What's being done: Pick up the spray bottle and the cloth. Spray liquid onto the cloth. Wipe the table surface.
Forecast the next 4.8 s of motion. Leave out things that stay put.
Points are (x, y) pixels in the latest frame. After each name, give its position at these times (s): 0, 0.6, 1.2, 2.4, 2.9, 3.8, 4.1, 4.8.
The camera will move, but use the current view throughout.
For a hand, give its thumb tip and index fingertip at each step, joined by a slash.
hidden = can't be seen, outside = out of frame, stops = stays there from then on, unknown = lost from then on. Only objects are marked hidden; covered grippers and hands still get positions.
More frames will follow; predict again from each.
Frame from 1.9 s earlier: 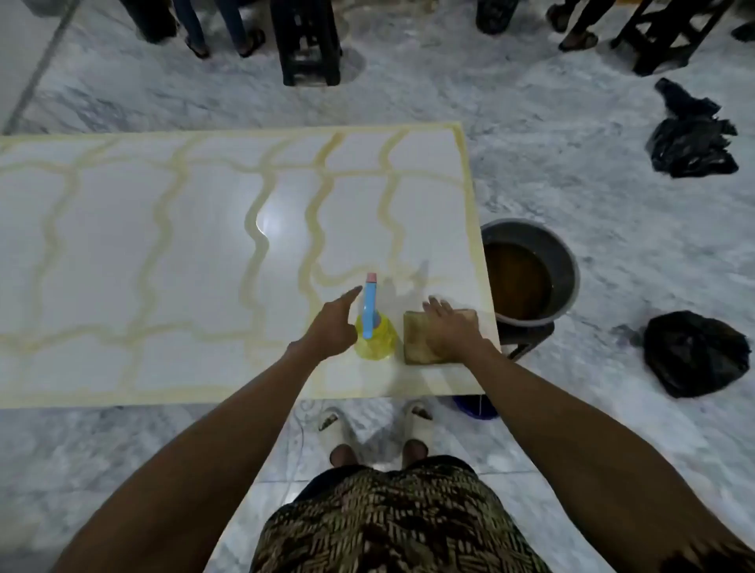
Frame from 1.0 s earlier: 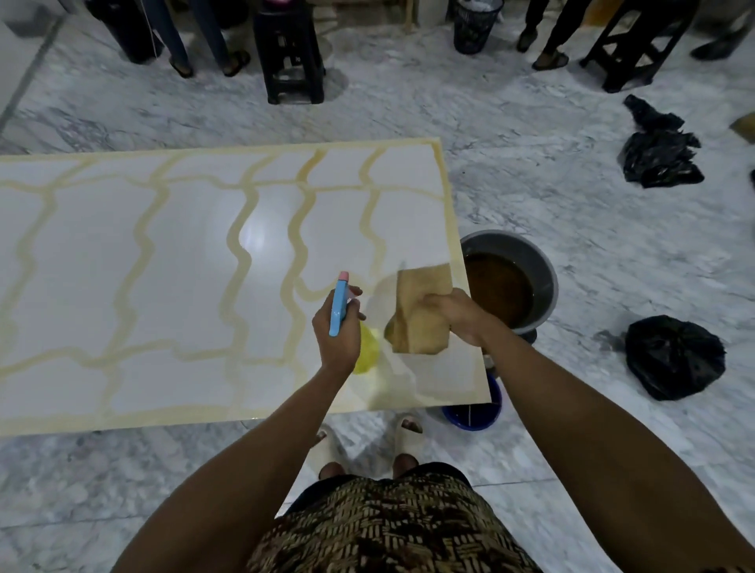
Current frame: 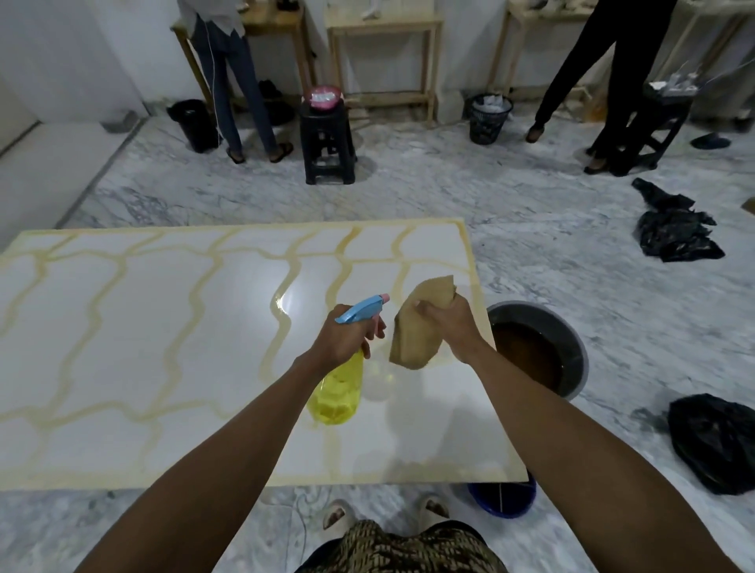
yellow spray bottle with blue trigger head: (342, 367) (346, 359) (333, 350) (322, 340) (328, 334) (377, 279) (372, 295) (363, 385)
folded tan cloth: (420, 321) (401, 317) (414, 290) (404, 281) (404, 290) (431, 236) (431, 245) (443, 340)
left hand: (368, 325)/(386, 298) (359, 312)/(374, 290) (357, 303)/(374, 288) (370, 288)/(374, 285) (385, 269)/(370, 293) (400, 218)/(396, 250) (397, 232)/(392, 264) (402, 309)/(393, 344)
right hand: (415, 301)/(420, 295) (393, 294)/(398, 291) (434, 260)/(422, 267) (434, 249)/(406, 261) (436, 261)/(410, 272) (412, 252)/(413, 234) (418, 265)/(413, 253) (427, 366)/(421, 345)

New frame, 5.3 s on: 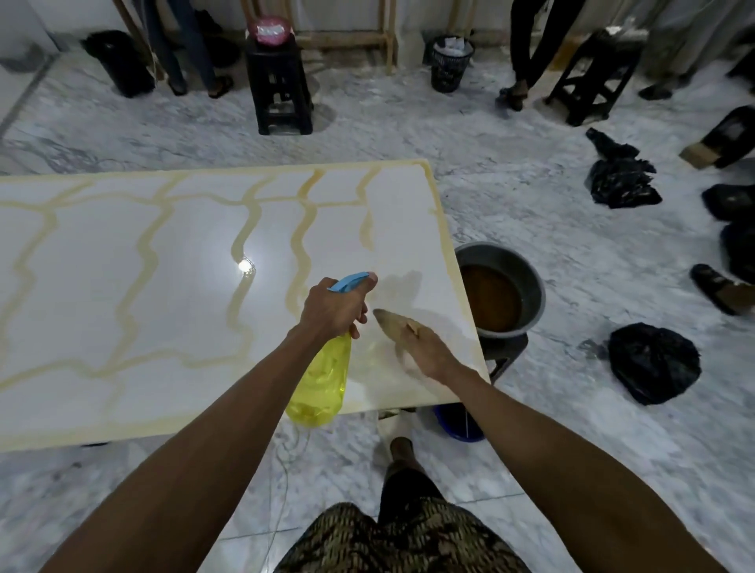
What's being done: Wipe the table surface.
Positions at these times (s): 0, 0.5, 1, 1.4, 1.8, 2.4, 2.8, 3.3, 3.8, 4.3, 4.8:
yellow spray bottle with blue trigger head: (327, 357) (320, 275) (300, 226) (304, 255) (287, 345) (251, 359) (252, 275) (227, 244) (214, 294) (164, 416) (110, 417)
folded tan cloth: (399, 330) (406, 219) (378, 184) (376, 205) (375, 297) (357, 301) (359, 197) (326, 188) (320, 248) (299, 372) (213, 316)
left hand: (376, 272)/(358, 306) (358, 204)/(350, 237) (322, 163)/(318, 197) (328, 196)/(326, 224) (322, 269)/(317, 306) (293, 277)/(287, 311) (285, 201)/(281, 236) (252, 185)/(251, 217) (249, 227)/(246, 262) (215, 327)/(209, 368) (156, 316)/(157, 352)
right hand: (391, 334)/(382, 321) (409, 186)/(406, 202) (354, 188)/(359, 175) (355, 217)/(353, 208) (352, 319)/(351, 297) (380, 263)/(365, 280) (352, 180)/(358, 182) (299, 196)/(302, 184) (293, 262)/(298, 246) (262, 390)/(269, 370) (229, 277)/(208, 292)

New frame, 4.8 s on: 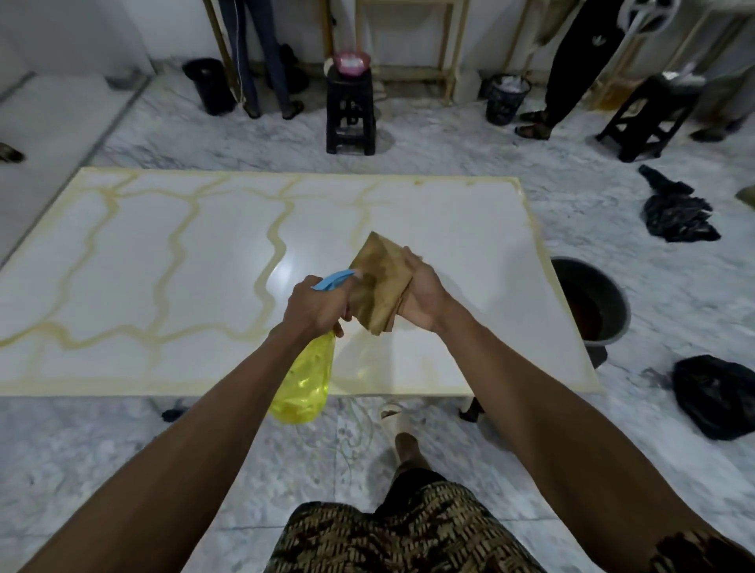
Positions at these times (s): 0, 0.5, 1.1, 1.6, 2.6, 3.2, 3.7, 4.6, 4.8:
yellow spray bottle with blue trigger head: (311, 353) (275, 351) (281, 302) (304, 223) (277, 247) (223, 357) (189, 308) (229, 226) (223, 246)
folded tan cloth: (381, 282) (348, 279) (337, 236) (387, 191) (371, 233) (339, 359) (308, 256) (337, 198) (334, 224)
left hand: (358, 272)/(345, 306) (316, 258)/(303, 294) (313, 219)/(301, 252) (331, 163)/(322, 192) (304, 191)/(296, 219) (266, 283)/(261, 317) (225, 230)/(224, 264) (257, 177)/(255, 197) (254, 196)/(250, 221)
right hand: (404, 249)/(374, 263) (378, 242)/(344, 256) (363, 204)/(332, 219) (389, 165)/(389, 176) (347, 244)/(354, 236) (302, 362)/(311, 349) (322, 223)/(318, 234) (317, 211)/(322, 200) (310, 240)/(318, 231)

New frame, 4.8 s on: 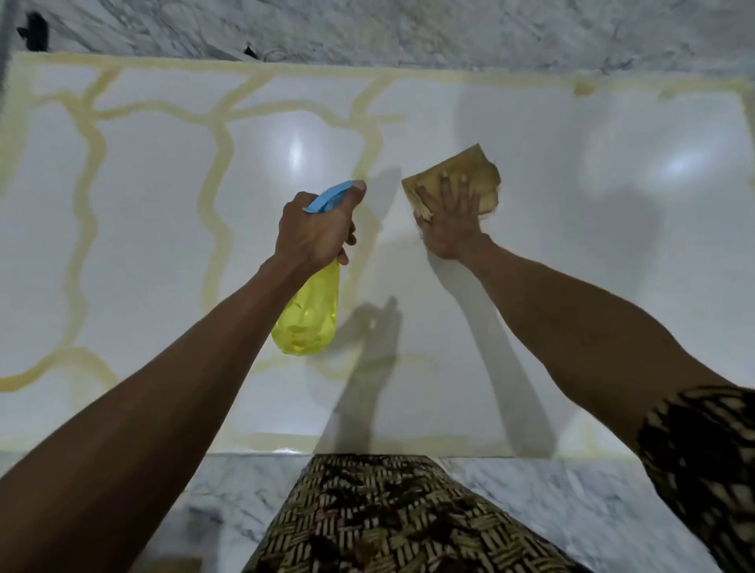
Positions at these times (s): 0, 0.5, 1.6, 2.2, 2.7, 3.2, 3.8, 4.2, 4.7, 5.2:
yellow spray bottle with blue trigger head: (315, 279) (283, 430) (234, 224) (205, 370) (134, 535) outside outside (28, 406) (134, 223) (110, 226)
folded tan cloth: (453, 187) (428, 382) (382, 115) (370, 270) (318, 407) (140, 399) (78, 391) (158, 295) (340, 67) (313, 128)
left hand: (360, 181)/(353, 227) (339, 333)/(330, 375) (265, 116)/(269, 165) (251, 263)/(251, 309) (184, 432)/(188, 475) outside/(14, 511) outside (11, 297)/(73, 308) (159, 110)/(174, 163) (143, 131)/(151, 181)
right hand: (417, 215)/(422, 191) (385, 403)/(396, 367) (339, 119)/(350, 98) (331, 289)/(340, 258) (277, 405)/(303, 381) (182, 381)/(143, 357) (102, 360)/(70, 348) (186, 248)/(163, 268) (324, 57)/(341, 56) (265, 138)/(291, 119)

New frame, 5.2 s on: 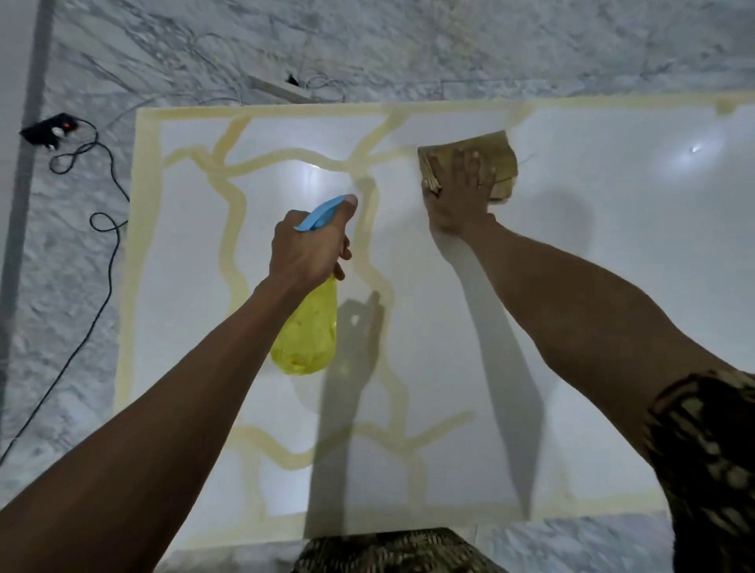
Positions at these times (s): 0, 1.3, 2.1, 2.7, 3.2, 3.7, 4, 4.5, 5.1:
yellow spray bottle with blue trigger head: (310, 299) (241, 503) (234, 273) (211, 488) outside outside (171, 489) (174, 494) outside
folded tan cloth: (470, 169) (451, 326) (391, 144) (405, 340) (392, 500) (350, 429) (420, 335) (378, 414) outside
left hand: (351, 195)/(345, 245) (311, 385)/(306, 421) (261, 158)/(268, 211) (249, 368)/(256, 405) (248, 572)/outside (130, 549)/(167, 564) (210, 367)/(223, 408) (226, 387)/(229, 423) outside
right hand: (421, 183)/(435, 160) (463, 282)/(445, 291) (349, 163)/(357, 136) (366, 382)/(377, 348) (346, 504)/(369, 465) (385, 385)/(356, 394) (361, 334)/(386, 314) (331, 432)/(355, 393) (197, 562)/(158, 531)

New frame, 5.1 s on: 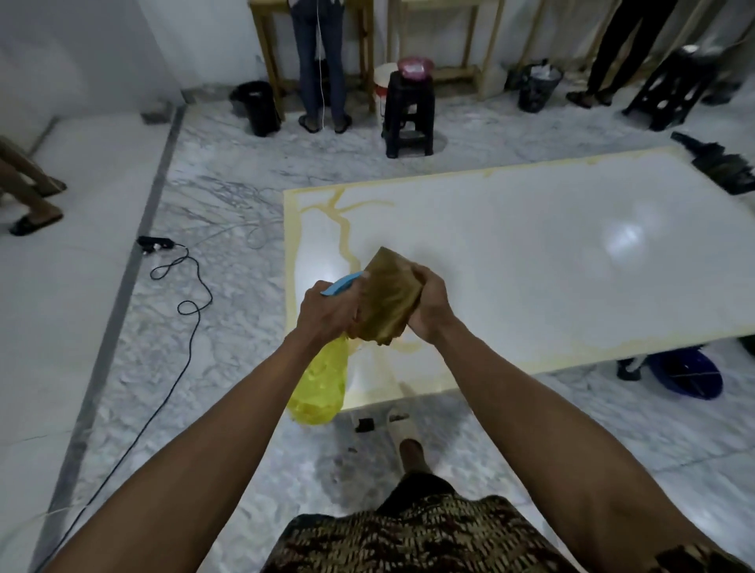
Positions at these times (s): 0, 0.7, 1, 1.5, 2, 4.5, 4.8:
yellow spray bottle with blue trigger head: (326, 356) (286, 355) (289, 344) (329, 268) (338, 218) (299, 239) (301, 256)
folded tan cloth: (387, 297) (351, 277) (351, 265) (388, 238) (399, 187) (347, 201) (352, 225)
left hand: (367, 273)/(356, 301) (320, 259)/(309, 298) (324, 250)/(308, 282) (353, 196)/(347, 232) (345, 193)/(348, 178) (303, 214)/(312, 193) (306, 226)/(312, 203)
right hand: (411, 266)/(385, 273) (382, 241)/(348, 251) (379, 229)/(347, 239) (396, 209)/(387, 222) (378, 193)/(380, 182) (322, 211)/(325, 200) (329, 237)/(331, 228)

